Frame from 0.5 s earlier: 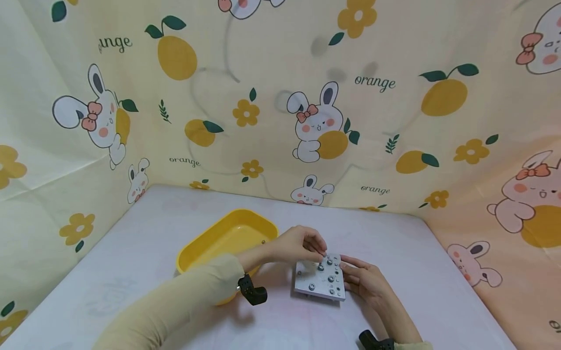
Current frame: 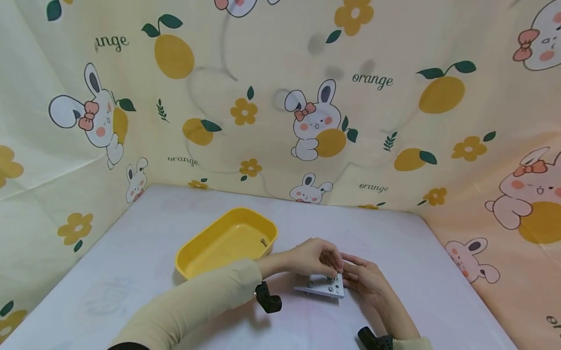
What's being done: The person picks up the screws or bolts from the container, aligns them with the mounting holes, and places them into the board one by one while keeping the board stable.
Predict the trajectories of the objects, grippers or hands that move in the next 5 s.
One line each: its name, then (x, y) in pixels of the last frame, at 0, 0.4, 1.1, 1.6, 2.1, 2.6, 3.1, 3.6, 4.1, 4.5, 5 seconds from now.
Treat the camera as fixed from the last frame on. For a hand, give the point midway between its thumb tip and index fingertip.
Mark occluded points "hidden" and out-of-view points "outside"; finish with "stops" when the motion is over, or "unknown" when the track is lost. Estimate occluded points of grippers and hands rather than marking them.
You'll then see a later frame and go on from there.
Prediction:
left hand: (344, 272) (346, 277) (347, 280) (346, 282) (345, 283) (321, 246) (266, 217) (262, 234) (267, 241) (269, 246) (267, 237)

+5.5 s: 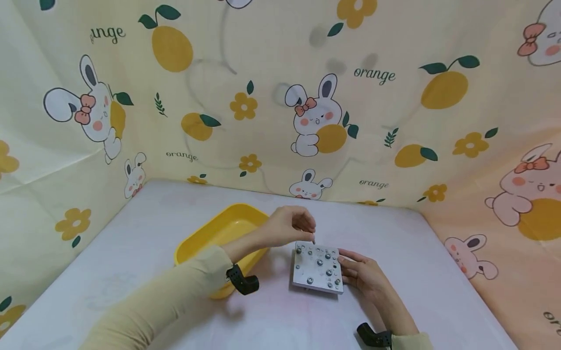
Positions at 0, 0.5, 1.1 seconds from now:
small silver screw: (314, 240) (336, 259) (337, 262)
left hand: (319, 232) (340, 256) (343, 258)

